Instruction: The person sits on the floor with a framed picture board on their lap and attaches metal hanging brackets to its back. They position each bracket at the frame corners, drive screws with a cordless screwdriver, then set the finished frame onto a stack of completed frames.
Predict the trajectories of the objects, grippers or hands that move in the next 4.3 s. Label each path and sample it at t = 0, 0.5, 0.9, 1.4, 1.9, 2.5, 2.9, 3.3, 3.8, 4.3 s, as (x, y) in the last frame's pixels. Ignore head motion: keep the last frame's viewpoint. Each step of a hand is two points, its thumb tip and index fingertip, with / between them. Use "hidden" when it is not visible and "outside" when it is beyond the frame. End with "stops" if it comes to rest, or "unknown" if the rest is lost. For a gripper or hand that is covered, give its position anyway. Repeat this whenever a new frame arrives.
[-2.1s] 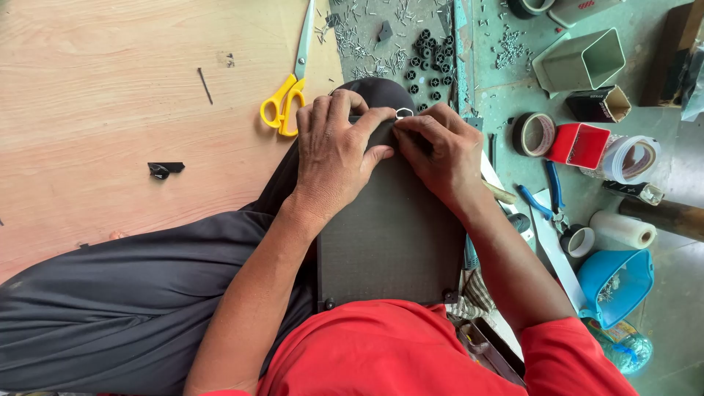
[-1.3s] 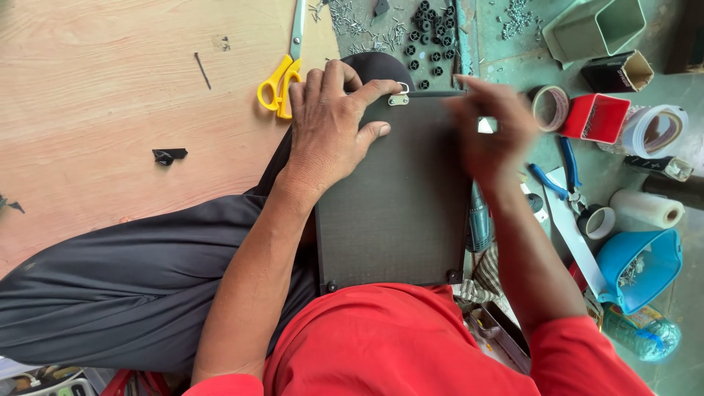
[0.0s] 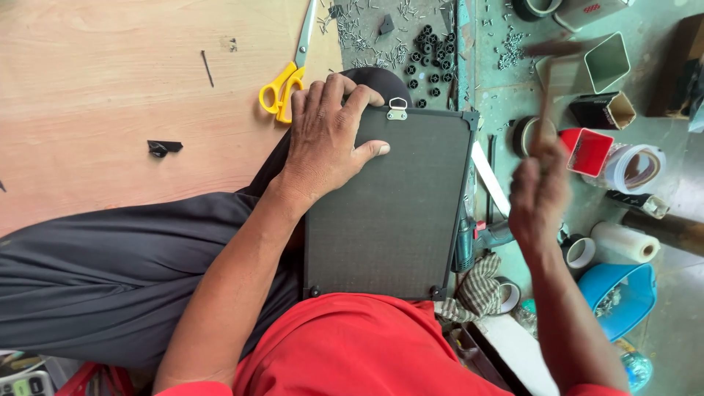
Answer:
wooden-handled hammer: (550, 105) (439, 135) (502, 138) (473, 185) stops
cordless screwdriver: (465, 240) (465, 240) (465, 240) (460, 241) (578, 164) (461, 133) (467, 127) (438, 128) (449, 128) (487, 152)
left hand: (387, 153)/(377, 101) (383, 150)/(371, 102) (380, 150)/(387, 100) (383, 141)/(386, 102) (386, 140)/(386, 99) (384, 137)/(389, 107) (383, 136)/(386, 105) (382, 134)/(380, 81) (389, 134)/(385, 83) (392, 137)/(385, 88)
right hand: (517, 164)/(524, 143) (490, 180)/(482, 158) (509, 174)/(520, 150) (482, 249)/(476, 209) (564, 184)/(574, 165) (501, 172)/(504, 145) (502, 170)/(505, 138) (486, 167)/(486, 134) (493, 162)/(499, 123) (492, 172)/(498, 140)

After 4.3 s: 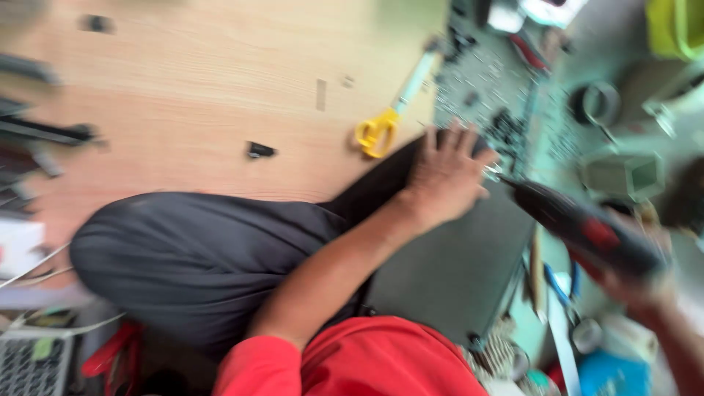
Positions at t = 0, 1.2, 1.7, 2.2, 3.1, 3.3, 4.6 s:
black-backed frame with blue picture: (453, 255) hidden outside outside stops
cordless screwdriver: (588, 233) hidden hidden hidden (486, 283) stops
clear jar with red lid: hidden outside outside outside (424, 21) (443, 12) outside
right hand: (565, 250)/(576, 223) (473, 224)/(483, 205) (466, 219)/(476, 212) (472, 207)/(480, 192) (515, 8)/outside (515, 4)/outside outside

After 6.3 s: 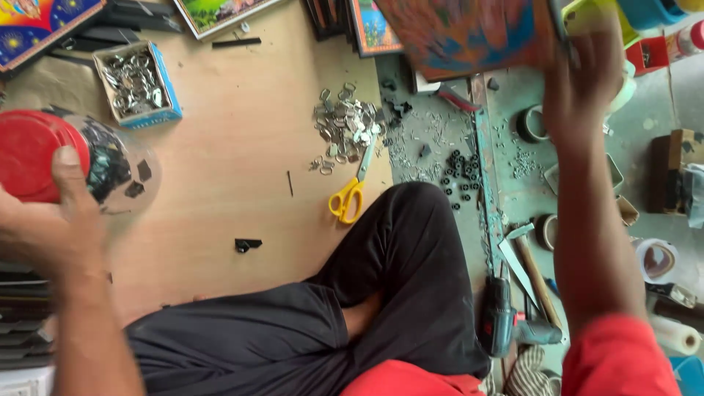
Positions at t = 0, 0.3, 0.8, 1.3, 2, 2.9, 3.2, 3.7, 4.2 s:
black-backed frame with colourful picture: (473, 27) (387, 240) (457, 270) (402, 248) (395, 208) (400, 230) (406, 239) (408, 381) (406, 371)
striped cloth rag: (531, 372) (531, 372) (531, 372) (531, 372) (564, 363) (463, 286) (426, 370) (397, 290) (452, 276)
right hand: (548, 49)/(555, 32) (497, 260)/(495, 259) (523, 244)/(532, 229) (490, 266)/(501, 239) (560, 353)/(548, 340) (457, 253)/(470, 233) outside/(444, 363) (490, 313)/(474, 278) (462, 323)/(448, 296)

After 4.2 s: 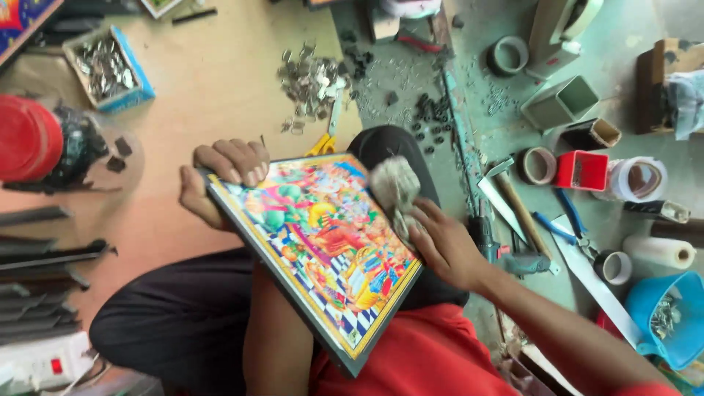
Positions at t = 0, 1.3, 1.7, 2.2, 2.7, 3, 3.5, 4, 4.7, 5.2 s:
black-backed frame with colourful picture: (324, 247) (352, 211) (352, 209) (354, 204) (349, 203) (345, 206) (341, 212) (340, 214) stops
striped cloth rag: (396, 189) (502, 291) stops
small silver screw: hidden hidden hidden hidden hidden (463, 99) (395, 137) (392, 139) (398, 144) (397, 142)
left hand: (179, 163)/(228, 173) (408, 168)/(398, 124) (401, 167)/(397, 127) (397, 144)/(392, 124) (397, 145)/(392, 126) (396, 144)/(392, 126) (394, 149)/(387, 130) (395, 150)/(387, 130) (395, 150)/(388, 132) (395, 150)/(393, 134)
right hand: (411, 233)/(402, 215) (443, 150)/(444, 144) (404, 147)/(403, 136) (456, 93)/(454, 92) (481, 81)/(485, 76) (473, 80)/(471, 83) (401, 139)/(405, 140) (398, 141)/(400, 139) (412, 143)/(409, 136) (515, 287)/(508, 236)

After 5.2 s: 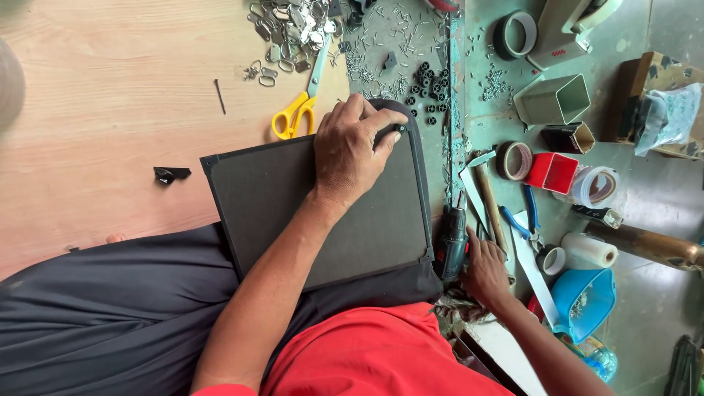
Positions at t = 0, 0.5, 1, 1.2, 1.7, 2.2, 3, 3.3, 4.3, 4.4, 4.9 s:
cordless screwdriver: (452, 242) (580, 171) (509, 124) (502, 118) (484, 125) (480, 119) (500, 155) (486, 234) (450, 271) stops
black-backed frame with colourful picture: (319, 211) (319, 209) (320, 211) (321, 211) (319, 214) (320, 213) (319, 212) (330, 208) (372, 213) (374, 216) (359, 226)
small black round foot: (400, 129) (394, 128) (386, 127) (385, 125) (379, 123) (379, 124) (386, 127) (368, 133) (294, 157) (286, 159) (286, 159)
left hand: (397, 137)/(401, 119) (396, 139)/(402, 117) (395, 135)/(401, 120) (396, 135)/(401, 121) (397, 133)/(396, 117) (398, 133)/(398, 118) (397, 134)/(399, 119) (414, 116)/(401, 90) (376, 154)/(348, 109) (405, 158)/(388, 106) (407, 172)/(396, 117)
right hand: (466, 276)/(469, 228) (536, 207)/(537, 187) (516, 169)/(509, 135) (512, 162)/(504, 126) (497, 167)/(511, 144) (497, 155)/(502, 131) (504, 184)/(511, 157) (486, 248)/(499, 223) (435, 139)/(441, 130) (433, 139)/(442, 129) (436, 129)/(450, 123)

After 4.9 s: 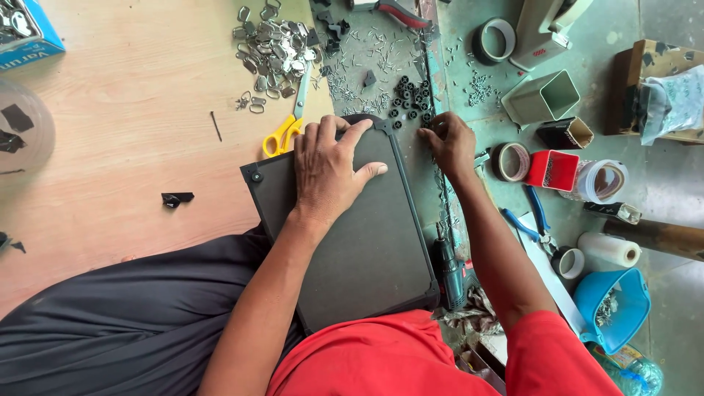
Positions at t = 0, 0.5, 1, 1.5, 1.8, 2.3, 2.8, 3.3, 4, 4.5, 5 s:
cordless screwdriver: (452, 275) (452, 275) (452, 275) (452, 275) (452, 275) (452, 275) (452, 275) (452, 275) (452, 275) (452, 264) (504, 142)
small black round foot: hidden (432, 114) (429, 109) (375, 128) (378, 125) (377, 127) (374, 125) (373, 126) (375, 126) stops
small silver screw: hidden hidden hidden hidden hidden (456, 93) (388, 127) (371, 125) stops
left hand: (384, 172)/(365, 122) (384, 168)/(364, 118) (382, 164)/(365, 114) (379, 144)/(369, 116) (381, 140)/(371, 115) stops
right hand: (422, 131)/(435, 123) (421, 116)/(429, 100) (427, 111)/(426, 109) (386, 121)/(398, 120) (470, 76)/(469, 72) (464, 74)/(468, 74) (399, 122)/(398, 122) (380, 124)/(388, 124) (449, 168)/(454, 165) (474, 297)/(465, 244) (514, 180)/(512, 156)

